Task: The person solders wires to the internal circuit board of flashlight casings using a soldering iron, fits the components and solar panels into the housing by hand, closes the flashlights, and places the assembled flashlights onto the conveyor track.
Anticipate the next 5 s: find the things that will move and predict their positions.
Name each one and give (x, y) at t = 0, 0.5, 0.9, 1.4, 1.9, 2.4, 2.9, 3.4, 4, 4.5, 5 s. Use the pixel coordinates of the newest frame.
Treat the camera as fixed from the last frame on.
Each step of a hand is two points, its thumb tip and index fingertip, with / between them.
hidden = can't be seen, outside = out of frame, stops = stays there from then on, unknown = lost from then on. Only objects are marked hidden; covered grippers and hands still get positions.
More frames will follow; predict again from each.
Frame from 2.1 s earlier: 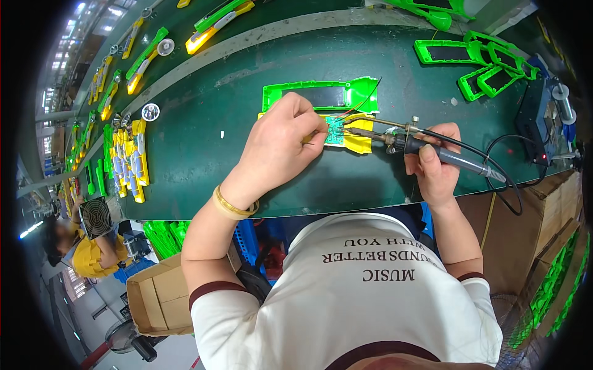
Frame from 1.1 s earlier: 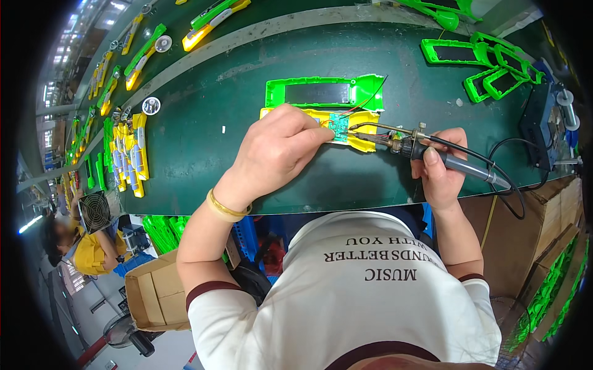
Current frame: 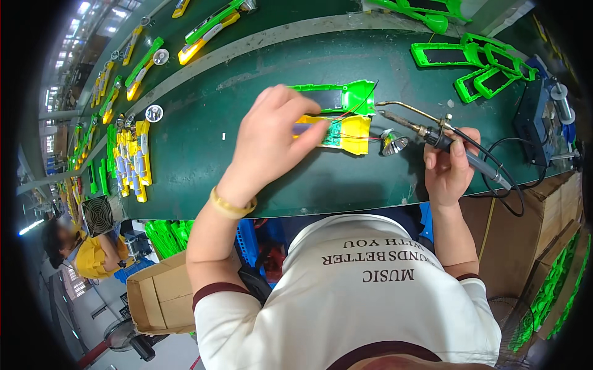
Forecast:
soldering iron with solder feeder: (447, 144) (460, 135) (459, 131) (426, 123) (439, 121) (430, 105) (428, 110) (408, 117) (387, 111) (484, 81) (458, 68)
green flashlight shell with solar panel: (324, 99) (324, 99) (324, 99) (328, 116) (330, 116) (340, 122) (346, 121) (336, 113) (328, 115) (338, 118) (339, 118)
yellow flashlight body with battery and circuit board: (317, 132) (317, 132) (317, 132) (307, 142) (310, 142) (319, 151) (320, 144) stops
green flashlight shell with solar panel: (448, 55) (448, 55) (448, 55) (448, 55) (448, 55) (448, 55) (448, 55) (448, 55) (448, 55) (448, 55) (334, 67)
left hand: (320, 125)/(317, 116) (336, 109)/(329, 96) (328, 107)/(332, 100) (330, 122)/(332, 119) (330, 120)/(331, 118) (343, 128)/(342, 126) (325, 133)/(321, 128) (299, 117)/(299, 113) (299, 120)/(302, 114) (289, 124)/(292, 119) (286, 120)/(290, 117)
right hand: (458, 143)/(455, 137) (477, 134)/(466, 131) (470, 127)/(462, 125) (418, 120)/(425, 113) (443, 114)/(445, 111) (425, 99)/(425, 91) (425, 103)/(426, 94) (391, 116)/(406, 105) (368, 113)/(380, 106) (490, 72)/(480, 59) (464, 62)/(449, 39)

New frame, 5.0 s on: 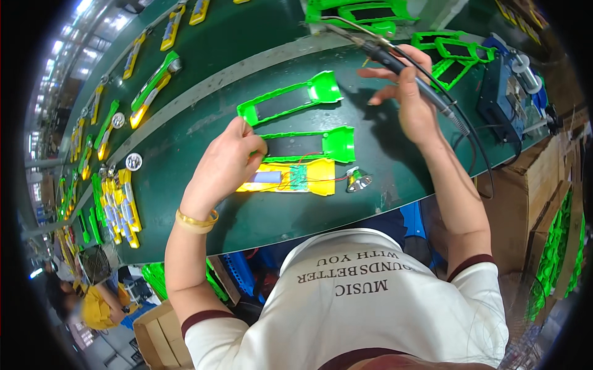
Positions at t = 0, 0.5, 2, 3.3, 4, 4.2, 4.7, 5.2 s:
soldering iron with solder feeder: (406, 74) (397, 80) (384, 98) (374, 167) (390, 159) (389, 159) (386, 162) (377, 168)
green flashlight shell with solar panel: (301, 146) (297, 148) (172, 58) stops
yellow flashlight body with battery and circuit board: (284, 178) (276, 183) (168, 73) stops
green flashlight shell with solar panel: (289, 99) (309, 93) (305, 114) (283, 134) stops
left hand: (255, 156)/(258, 152) (258, 145)/(258, 134) (259, 181)/(261, 142) (287, 176)/(287, 171) (281, 169)/(268, 156) (274, 203)/(265, 201) (284, 182)/(291, 173) (284, 182)/(293, 174)
right hand: (409, 68)/(394, 46) (399, 76)/(388, 64) (397, 98)/(380, 85) (364, 167)/(379, 154) (393, 158)/(398, 146) (393, 159)/(400, 147) (385, 162)/(395, 151) (371, 169)/(383, 156)

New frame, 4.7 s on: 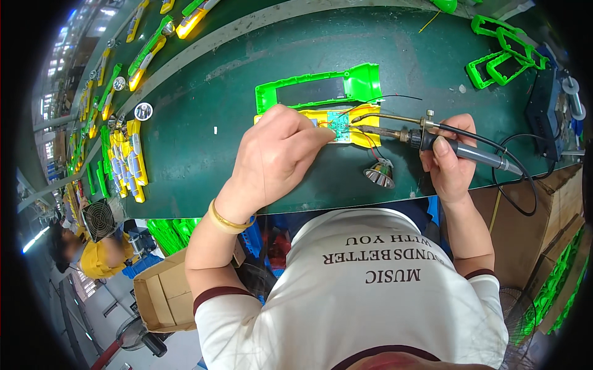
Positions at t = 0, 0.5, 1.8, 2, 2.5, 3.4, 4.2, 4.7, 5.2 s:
soldering iron with solder feeder: (435, 143) (424, 147) (483, 101) (480, 112) outside outside (433, 142) (427, 139) (434, 137)
green flashlight shell with solar panel: (319, 91) (319, 91) (319, 91) (319, 91) (319, 91) (326, 103) (329, 104) stops
yellow flashlight body with battery and circuit board: (318, 127) (316, 128) (310, 121) (310, 121) (310, 121) (304, 132) (289, 132) stops
left hand: (315, 144)/(325, 135) (315, 144)/(328, 136) (357, 100)/(351, 89) (344, 117)/(348, 108) (335, 105)/(339, 98) (339, 120)/(343, 113) (329, 120)/(333, 114) stops
right hand: (436, 143)/(446, 133) (418, 148)/(432, 136) (495, 100)/(488, 91) (489, 109)/(481, 100) unknown

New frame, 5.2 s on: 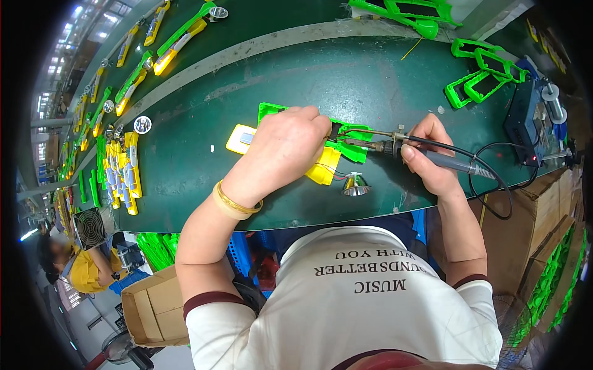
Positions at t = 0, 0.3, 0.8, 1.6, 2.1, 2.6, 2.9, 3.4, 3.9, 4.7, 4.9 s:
soldering iron with solder feeder: (413, 154) (410, 148) (510, 21) (416, 134) (444, 105) (387, 141) (371, 150) (364, 151) (363, 145) (517, 126) (429, 110)
green flashlight shell with solar panel: (317, 129) (314, 125) (316, 132) (333, 140) (328, 135) (315, 136) (318, 137) (316, 137) (314, 137) (309, 141) (308, 141)
yellow flashlight body with battery and circuit board: (284, 154) (280, 150) (282, 155) (288, 170) stops
green flashlight shell with solar panel: (485, 85) (485, 85) (485, 85) (485, 85) (485, 85) (485, 85) (485, 85) (485, 85) (485, 85) (487, 90) (378, 50)
left hand: (318, 137)/(318, 134) (316, 134)/(316, 130) (318, 140)/(317, 137) (316, 157)/(313, 151) (282, 131)/(283, 124) (277, 131)/(276, 127) (275, 137)/(277, 131) (274, 136)/(276, 130) (271, 136)/(273, 131) (254, 140)/(258, 134) (255, 142)/(257, 137)

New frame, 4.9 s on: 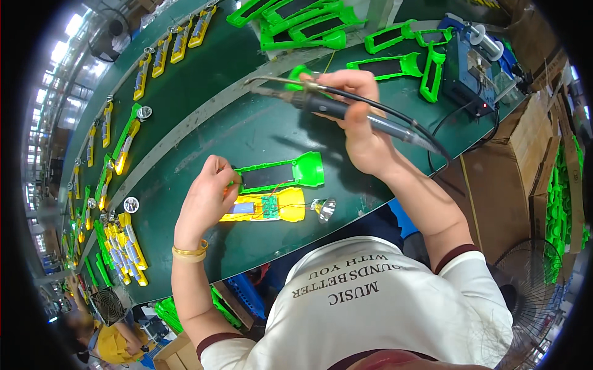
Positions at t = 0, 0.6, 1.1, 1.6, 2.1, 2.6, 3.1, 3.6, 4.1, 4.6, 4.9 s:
soldering iron with solder feeder: (343, 111) (381, 155) (377, 136) (376, 143) (382, 130) (419, 126) (429, 121) (432, 124) (428, 119) stops
green flashlight shell with solar panel: (276, 175) (275, 179) (193, 81) (194, 69) (194, 69) (188, 72) (288, 142) (286, 125) (273, 144) (265, 109) (270, 130)
yellow flashlight body with battery and circuit board: (259, 207) (259, 207) (193, 96) (191, 88) (191, 88) (184, 89) (276, 165) (267, 155) (264, 162) (259, 132) (265, 156)
green flashlight shell with solar panel: (300, 81) (306, 125) (308, 126) (312, 136) (313, 130) (352, 116) (370, 103) (369, 104) (369, 102) (371, 103) (366, 104)
yellow flashlight body with battery and circuit board: (180, 43) (180, 43) (180, 43) (177, 43) (267, 161) (305, 191) stops
left hand: (234, 188)/(234, 183) (240, 185)/(239, 168) (189, 109)/(171, 99) (187, 58)/(170, 50) (244, 188)/(238, 157) (183, 95)/(163, 72) (260, 172)/(259, 134) (244, 133)/(245, 119) (244, 174)/(236, 153) (237, 154)/(219, 131) (233, 149)/(229, 135)
right hand: (357, 109)/(334, 81) (387, 155)/(377, 135) (380, 133)/(372, 122) (381, 151)/(377, 135) (390, 129)/(379, 118) (429, 125)/(419, 115) (442, 117)/(431, 110) (440, 119)/(429, 113) (439, 116)/(428, 109) stops

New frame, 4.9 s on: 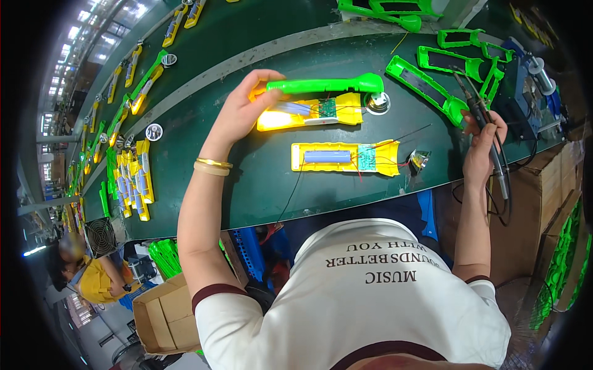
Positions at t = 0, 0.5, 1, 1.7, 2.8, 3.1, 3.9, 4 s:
soldering iron with solder feeder: (484, 125) (431, 71) (394, 57) (433, 109) (453, 97) (442, 86) (489, 144) (485, 141)
green flashlight shell with solar panel: (324, 86) (325, 71) (322, 66) (335, 96) (335, 95) (334, 98) (334, 100) (328, 103)
yellow flashlight body with battery and circuit board: (309, 113) (311, 129) stops
green flashlight shell with solar panel: (427, 89) (402, 60) (413, 91) (413, 91) (413, 91) (413, 91) (430, 104) (426, 102)
left hand: (282, 95)/(279, 80) (278, 78)/(272, 70) (333, 94)/(332, 92) (338, 106)/(337, 104) (338, 102)/(339, 102) (338, 100)/(339, 100) (291, 141)/(305, 117) (288, 141)/(300, 112)
right hand: (491, 124)/(485, 113) (427, 67)/(430, 57) (369, 44)/(373, 42) (416, 106)/(428, 102) (454, 86)/(450, 88) (447, 77)/(435, 71) (504, 148)/(493, 129) (500, 148)/(488, 128)

